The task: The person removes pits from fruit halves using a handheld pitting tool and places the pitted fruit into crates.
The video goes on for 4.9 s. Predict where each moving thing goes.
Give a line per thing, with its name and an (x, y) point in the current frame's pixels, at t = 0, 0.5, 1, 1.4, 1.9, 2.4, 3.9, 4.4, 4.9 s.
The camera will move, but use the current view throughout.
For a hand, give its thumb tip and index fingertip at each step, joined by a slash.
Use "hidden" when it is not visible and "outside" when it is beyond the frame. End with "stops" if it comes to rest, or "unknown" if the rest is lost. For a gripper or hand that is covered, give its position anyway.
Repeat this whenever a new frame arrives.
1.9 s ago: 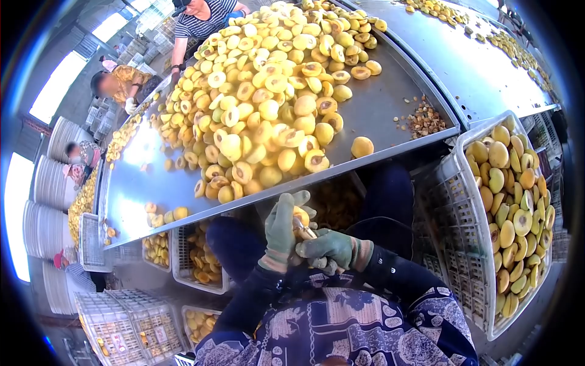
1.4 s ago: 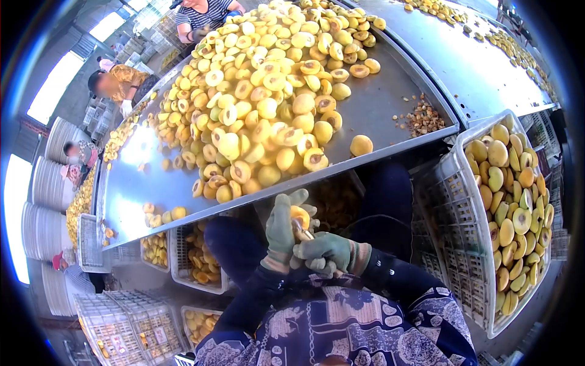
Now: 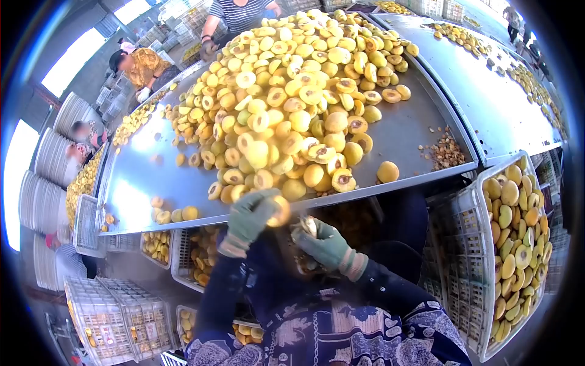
pitting tool: (306, 226) (328, 240) (331, 243) (337, 250) (336, 255) (333, 258) (317, 232) (339, 243) (330, 250)
yellow fruit half: (278, 211) (320, 229) (327, 233) (328, 242) (325, 243) (326, 243) hidden hidden hidden
yellow fruit half: (239, 193) (239, 193) (239, 193) (239, 193) (239, 193) (239, 193) (295, 223) (332, 235) (328, 242)
left hand: (269, 199)/(275, 195) (301, 212)/(319, 203) (309, 214)/(326, 210) (330, 217)/(337, 221) (316, 224)/(329, 217) (314, 225)/(323, 215) (292, 221)/(285, 197) (312, 219)/(323, 202) (307, 224)/(318, 214)
right hand: (296, 234)/(295, 236) (319, 253)/(318, 244) (323, 257)/(319, 243) (330, 262)/(326, 257) (328, 272)/(325, 275) (333, 267)/(330, 283) (305, 242)/(304, 239) (330, 254)/(329, 242) (323, 264)/(319, 249)

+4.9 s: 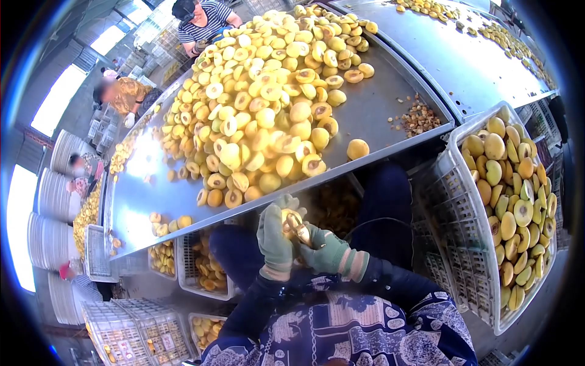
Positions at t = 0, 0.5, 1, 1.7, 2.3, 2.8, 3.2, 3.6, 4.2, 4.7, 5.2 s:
pitting tool: (303, 232) (301, 237) (303, 242) (302, 243) (318, 209) (301, 212) (293, 203) (304, 223) (305, 236) (289, 234) (307, 221)
yellow fruit half: (202, 197) (202, 197) (202, 197) (202, 197) (202, 197) (204, 193) (274, 213) (285, 215) (293, 223) (288, 219) hidden
left hand: (269, 208)/(283, 198) (272, 210)/(287, 204) (280, 207)/(295, 206) (278, 208)/(297, 201) (190, 223)/(190, 223) (206, 191)/(198, 189) (276, 212)/(277, 193) (266, 203)/(282, 191) (280, 203)/(296, 200) (272, 206)/(273, 191) (209, 209)/(198, 200)
right hand: (297, 247)/(292, 233) (295, 253)/(296, 241) (298, 257)/(298, 263) (306, 253)/(303, 267) (310, 214)/(304, 223) (293, 223)/(298, 225) (282, 212)/(280, 217) (292, 230)/(292, 230) (297, 249)/(295, 244) (293, 242)/(288, 258) (300, 225)/(296, 238)

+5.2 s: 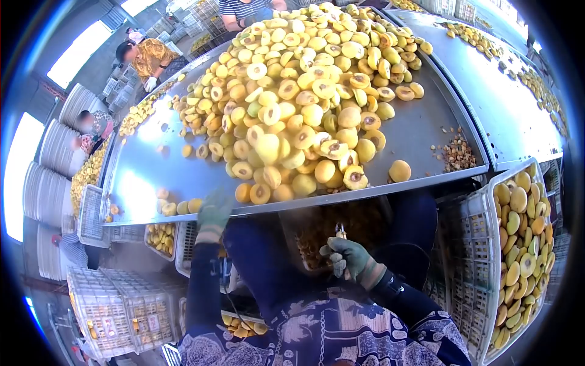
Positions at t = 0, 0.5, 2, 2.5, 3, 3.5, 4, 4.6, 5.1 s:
pitting tool: (341, 235) (336, 238) (340, 258) (342, 231) (329, 230) (339, 242) (344, 255) (341, 261) (335, 261)
yellow fruit half: (243, 192) (237, 191) (334, 238) hidden hidden hidden hidden hidden hidden
yellow fruit half: (260, 193) (260, 193) (260, 193) (260, 193) (260, 192) (328, 234) (334, 246) (332, 249) (326, 245)
left hand: (231, 200)/(219, 187) (233, 188)/(240, 181) (327, 220)/(338, 215) (219, 212)/(213, 204) (263, 188)/(260, 186) (312, 217)/(325, 200) (333, 221)/(346, 222) (326, 224)/(337, 222) (316, 223)/(328, 220)
right hand: (333, 239)/(326, 251) (324, 248)/(323, 256) (339, 267)/(334, 285) (337, 239)/(327, 252) (318, 241)/(318, 248) (328, 255)/(324, 250) (336, 272)/(331, 264) (334, 275)/(331, 286) (334, 269)/(329, 286)

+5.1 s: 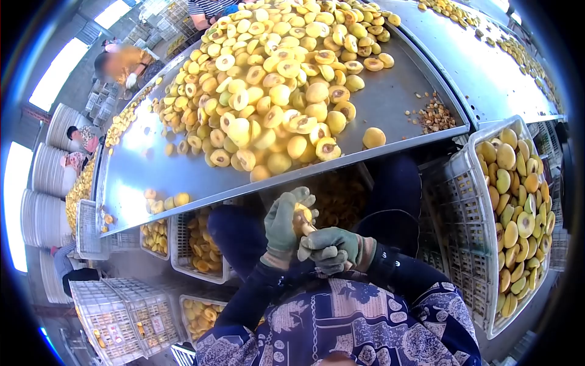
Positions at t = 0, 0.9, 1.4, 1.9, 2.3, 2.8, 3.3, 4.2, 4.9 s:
pitting tool: (308, 230) (316, 189) (324, 187) (309, 206) (315, 219) (313, 230) (306, 219) (323, 202) (312, 218)
yellow fruit half: (245, 159) (245, 159) (246, 160) (293, 197) (302, 206) (305, 212) (290, 200) hidden hidden
yellow fruit half: (261, 174) (261, 174) (261, 174) (261, 174) (261, 174) (261, 174) (261, 174) (253, 167) (302, 202)
left hand: (287, 194)/(300, 192) (203, 185)/(197, 179) (248, 153)/(241, 155) (271, 183)/(289, 174) (278, 190)/(295, 178) (285, 191)/(300, 183) (278, 185)/(278, 177) (259, 167)/(254, 165) (281, 188)/(299, 175)
right hand: (308, 239)/(305, 256) (315, 190)/(305, 197) (311, 195)/(309, 203) (297, 217)/(297, 214) (307, 232)/(308, 220) (302, 247)/(301, 251) (313, 231)/(309, 251) (314, 210)/(312, 224) (305, 233)/(302, 220)

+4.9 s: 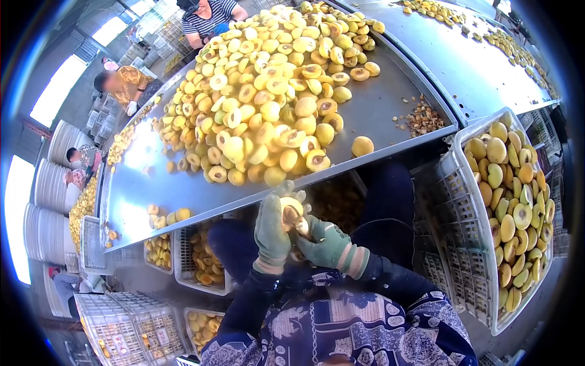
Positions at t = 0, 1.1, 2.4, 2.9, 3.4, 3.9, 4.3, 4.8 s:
pitting tool: (302, 226) (303, 241) (298, 239) (309, 223) (310, 213) (289, 210) (305, 224) (312, 228)
yellow fruit half: (291, 211) (296, 224) (296, 222) (211, 223) hidden hidden hidden hidden
yellow fruit half: (233, 149) (233, 149) (233, 149) (233, 149) (234, 143) (277, 202) (293, 212) (304, 213)
left hand: (269, 199)/(288, 186) (282, 204)/(297, 201) (276, 203)/(295, 195) (198, 211)/(201, 204) (242, 148)/(231, 133) (257, 189)/(276, 177) (277, 195)/(296, 191) (290, 195)/(305, 190)
right hand: (295, 240)/(293, 228) (294, 259)/(299, 259) (300, 248)/(300, 267) (305, 231)/(301, 246) (300, 221)/(298, 233) (278, 220)/(281, 224) (292, 235)/(291, 236) (305, 248)/(301, 247)

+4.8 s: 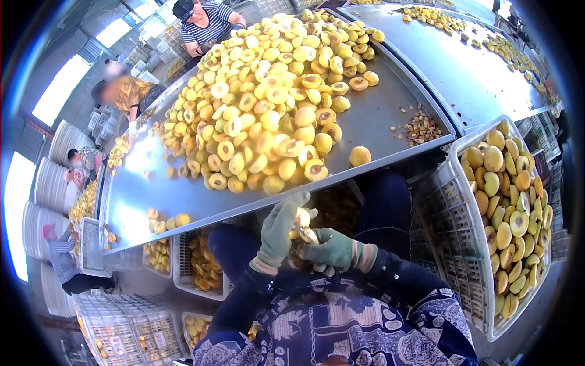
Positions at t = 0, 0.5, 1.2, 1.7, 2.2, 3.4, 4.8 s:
pitting tool: (309, 236) (302, 238) (305, 220) (294, 222) (314, 215) (304, 233) (310, 243)
yellow fruit half: (236, 184) (236, 184) (247, 189) (256, 192) (272, 200) (281, 226) (300, 230)
left hand: (288, 204)/(303, 199) (286, 207)/(290, 194) (248, 182)/(235, 174) (251, 188)/(248, 191) (285, 207)/(267, 177) (263, 210)/(282, 196) (283, 212)/(299, 207)
right hand: (301, 256)/(297, 255) (307, 248)/(301, 262) (298, 228)/(294, 239) (285, 235)/(285, 246) (303, 221)/(301, 230) (290, 245)/(288, 243) (300, 261)/(295, 258)

